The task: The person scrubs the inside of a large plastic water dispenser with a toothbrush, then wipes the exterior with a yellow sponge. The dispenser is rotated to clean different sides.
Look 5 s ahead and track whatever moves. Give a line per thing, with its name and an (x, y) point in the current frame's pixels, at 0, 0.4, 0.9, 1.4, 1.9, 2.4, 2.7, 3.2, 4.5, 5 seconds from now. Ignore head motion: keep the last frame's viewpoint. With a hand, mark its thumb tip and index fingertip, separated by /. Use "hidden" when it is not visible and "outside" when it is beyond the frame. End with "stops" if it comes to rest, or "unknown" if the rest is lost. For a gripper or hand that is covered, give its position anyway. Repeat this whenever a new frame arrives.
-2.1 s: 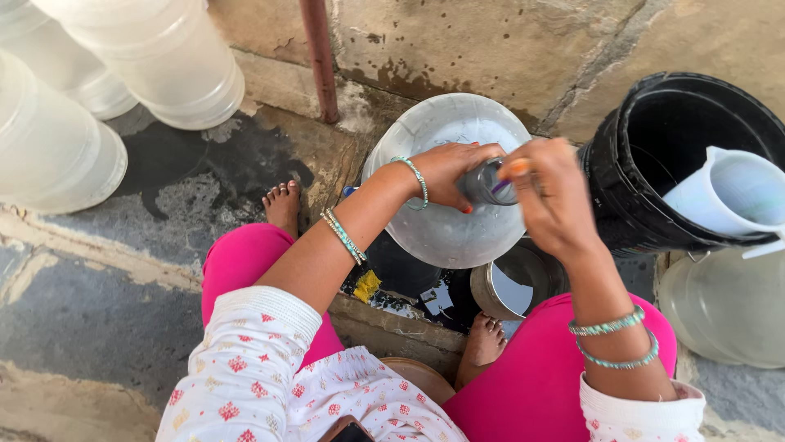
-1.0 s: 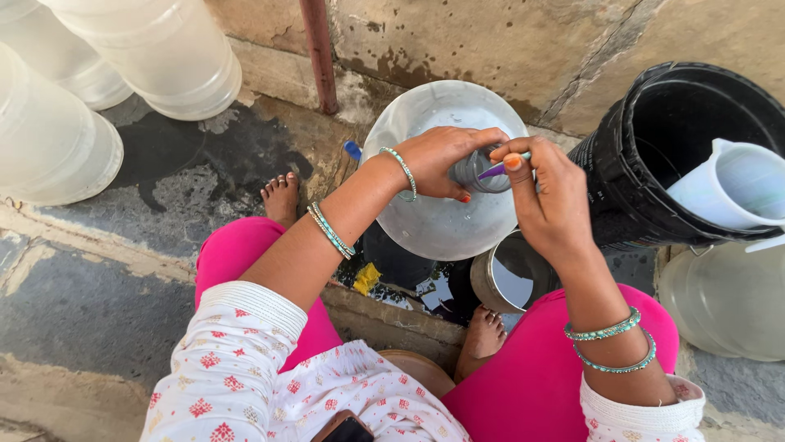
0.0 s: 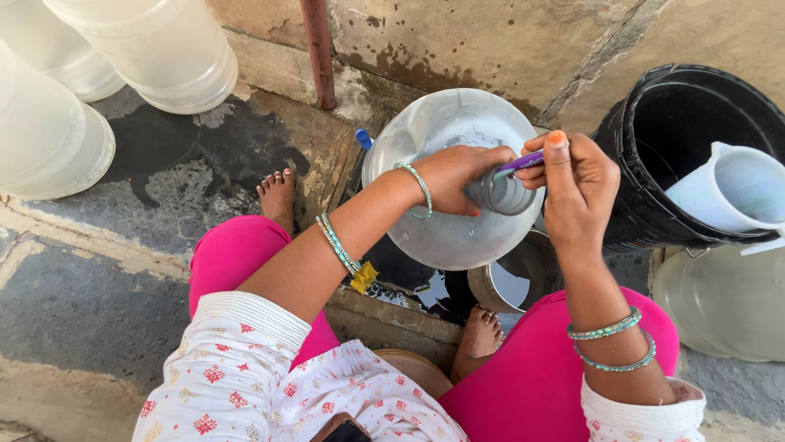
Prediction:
large clear plastic water dispenser: (454, 179) (452, 175) (439, 169) (444, 169) (451, 181) (448, 174) (438, 185) (450, 180) stops
purple and teal toothbrush: (521, 162) (515, 158) (487, 157) (497, 152) (490, 179) (496, 169) (491, 170) (541, 165) (565, 168) (557, 168)
left hand: (473, 218)/(512, 166) (466, 209)/(507, 157) (453, 207)/(498, 152) (453, 205)/(481, 157) (448, 219)/(489, 173) (471, 196)/(486, 139) (458, 209)/(501, 145) (461, 203)/(481, 145) stops
right hand: (554, 135)/(530, 148) (527, 151)/(522, 141) (490, 148)/(489, 141) (516, 135)/(511, 141) (496, 170)/(489, 170) (507, 165)/(508, 166) (501, 155)/(499, 158) (587, 151)/(574, 149) (609, 143)/(598, 148) (611, 148)/(598, 150)

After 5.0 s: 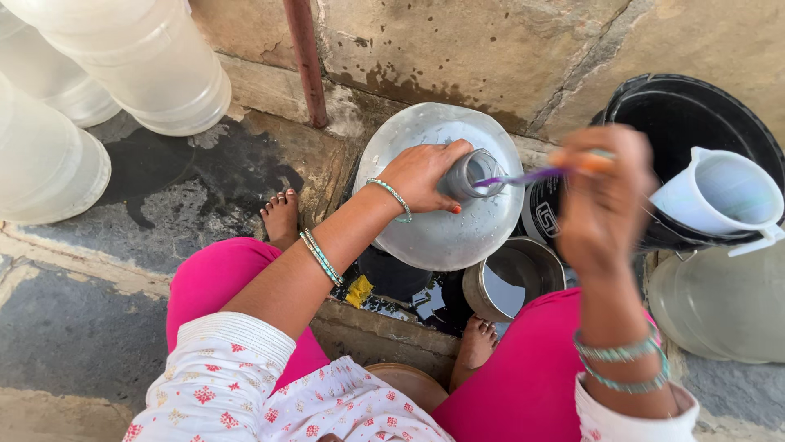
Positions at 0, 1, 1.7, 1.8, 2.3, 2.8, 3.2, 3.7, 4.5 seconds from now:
large clear plastic water dispenser: (440, 187) (438, 185) (418, 196) (421, 196) (427, 195) (428, 194) (419, 195) (423, 187) (425, 187)
purple and teal toothbrush: (535, 176) (490, 174) (459, 194) (468, 191) (464, 194) (474, 187) (481, 177) (493, 171) (503, 168)
left hand: (455, 212)/(467, 153) (477, 206)/(465, 156) (427, 225)/(453, 181) (423, 230)/(458, 189) (429, 230)/(472, 181) (464, 236)/(477, 153) (454, 222)/(486, 155) (452, 212)/(481, 145) (451, 212)/(490, 152)
right hand: (584, 155)/(572, 158) (494, 152)/(495, 166) (468, 170)/(471, 179) (488, 164)/(491, 171) (476, 163)/(479, 175) (485, 159)/(483, 174) (489, 159)/(483, 162) (506, 162)/(509, 162) (513, 146)/(511, 154)

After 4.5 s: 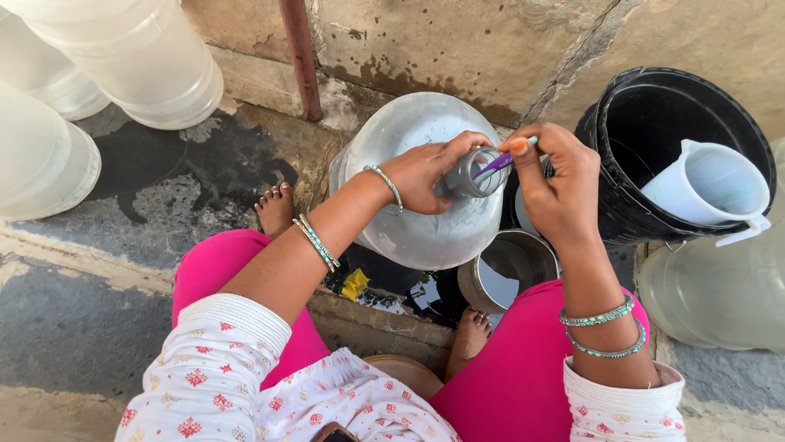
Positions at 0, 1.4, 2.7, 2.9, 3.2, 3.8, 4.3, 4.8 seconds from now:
large clear plastic water dispenser: (422, 180) (422, 166) (402, 168) (384, 162) (391, 152) (412, 148) (382, 147) (380, 148)
purple and teal toothbrush: (502, 161) (528, 147) hidden hidden hidden hidden hidden hidden
yellow sponge: (355, 284) (355, 284) (355, 284) (341, 282) (368, 259) (510, 265) (460, 147) (457, 132)
left hand: (448, 205)/(488, 145) (452, 211)/(491, 107) (422, 159)/(403, 137) (409, 160)/(410, 112) (407, 145)/(390, 122) (437, 145)/(432, 93) (434, 109)/(416, 91) (415, 130)/(411, 115)
right hand: (512, 138)/(510, 146) (572, 132)/(547, 140) (399, 285)/(410, 282) (349, 273)/(361, 272) (374, 259)/(378, 260) (512, 261)/(523, 265) (456, 178)/(466, 161) (459, 145)/(464, 137)

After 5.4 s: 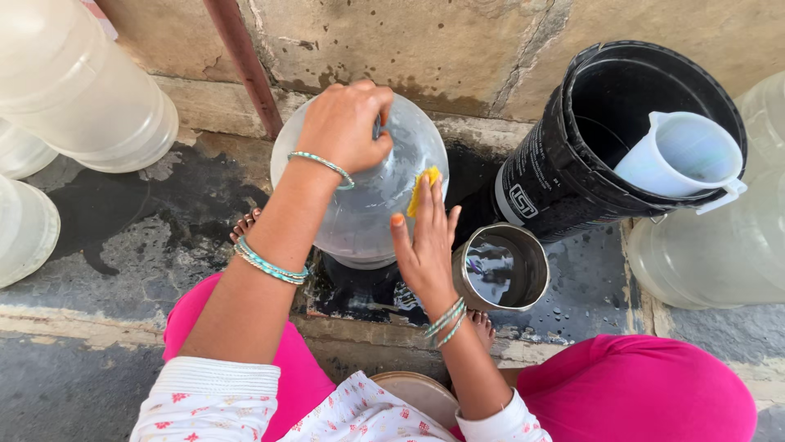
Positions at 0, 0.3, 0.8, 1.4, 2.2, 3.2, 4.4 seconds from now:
large clear plastic water dispenser: (361, 176) (366, 182) (369, 184) (328, 171) (323, 166) (331, 179) (325, 163)
yellow sponge: (424, 188) (439, 132) (419, 114) (380, 163) (409, 201) (399, 126) hidden
left hand: (383, 135)/(378, 123) (391, 155)/(385, 138) (383, 160)/(375, 146) (345, 121)/(334, 111) (376, 129)/(331, 93) (324, 125)/(298, 126) (269, 114)/(251, 114)
right hand: (400, 219)/(427, 182) (431, 149)/(444, 120) (436, 104)/(412, 104) (357, 218)/(390, 148) (408, 207)/(421, 185) (421, 138)/(411, 115) (427, 178)/(406, 191)

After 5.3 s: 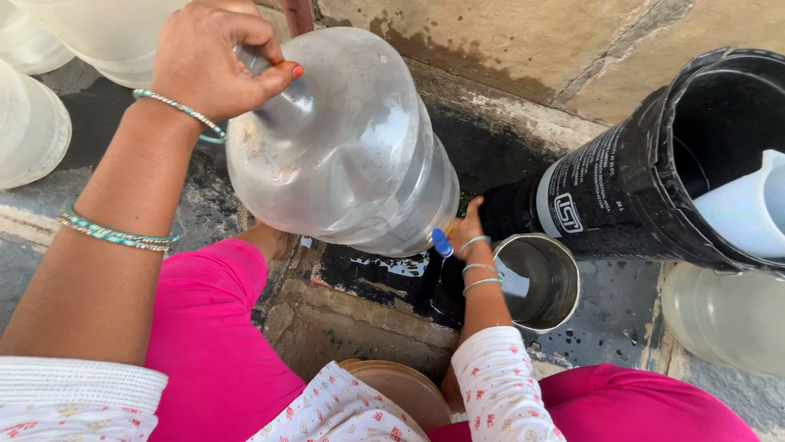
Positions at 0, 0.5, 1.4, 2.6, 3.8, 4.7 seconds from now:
large clear plastic water dispenser: (341, 142) (328, 132) (319, 138) (333, 125) (347, 137) (354, 150)
yellow sponge: (451, 228) (390, 162) (431, 190) hidden (400, 149) (474, 220)
left hand: (283, 77)/(262, 74) (265, 53)/(250, 53) (275, 66)/(267, 56) (267, 63)/(262, 52) (253, 43)/(212, 19) (253, 60)/(219, 35)
right hand: (474, 195)/(432, 219) (363, 217)/(398, 171) (427, 195)/(434, 179) (438, 202)/(425, 194) (372, 227)/(408, 163) (476, 223)/(479, 212)

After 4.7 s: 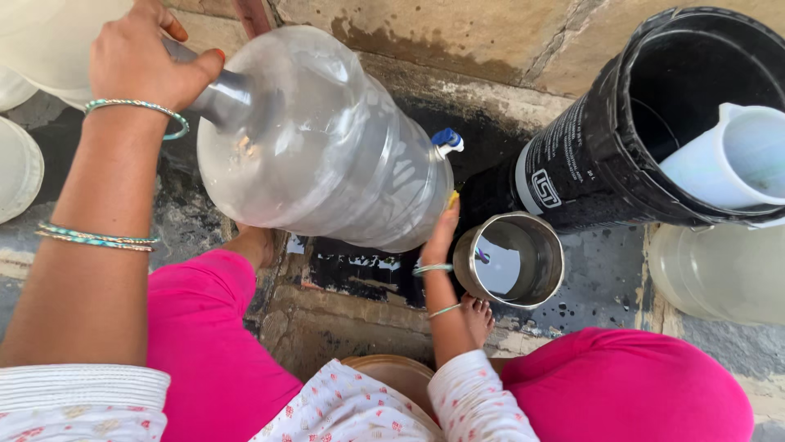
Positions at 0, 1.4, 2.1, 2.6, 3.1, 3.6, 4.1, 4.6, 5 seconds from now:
large clear plastic water dispenser: (323, 140) (321, 160) (315, 158) (332, 153) (339, 150) (334, 142) (337, 140) (336, 137) (325, 139)
yellow sponge: (453, 199) (402, 105) (341, 75) (339, 41) (365, 191) (516, 227) (517, 227) (421, 133) (448, 153)
left hand: (209, 59)/(172, 36) (265, 84)/(210, 47) (272, 66)/(239, 41) (306, 61)/(283, 49) (285, 60)/(267, 49) (255, 53)/(234, 44) (256, 56)/(237, 47) (248, 54)/(231, 51) (222, 67)/(201, 56)
right hand: (453, 201)/(457, 191) (440, 117)/(406, 104) (327, 107)/(340, 86) (324, 68)/(328, 36) (341, 220)/(351, 183) (519, 227)/(522, 223) (519, 220)/(519, 231) (416, 150)/(432, 134) (449, 154)/(449, 146)

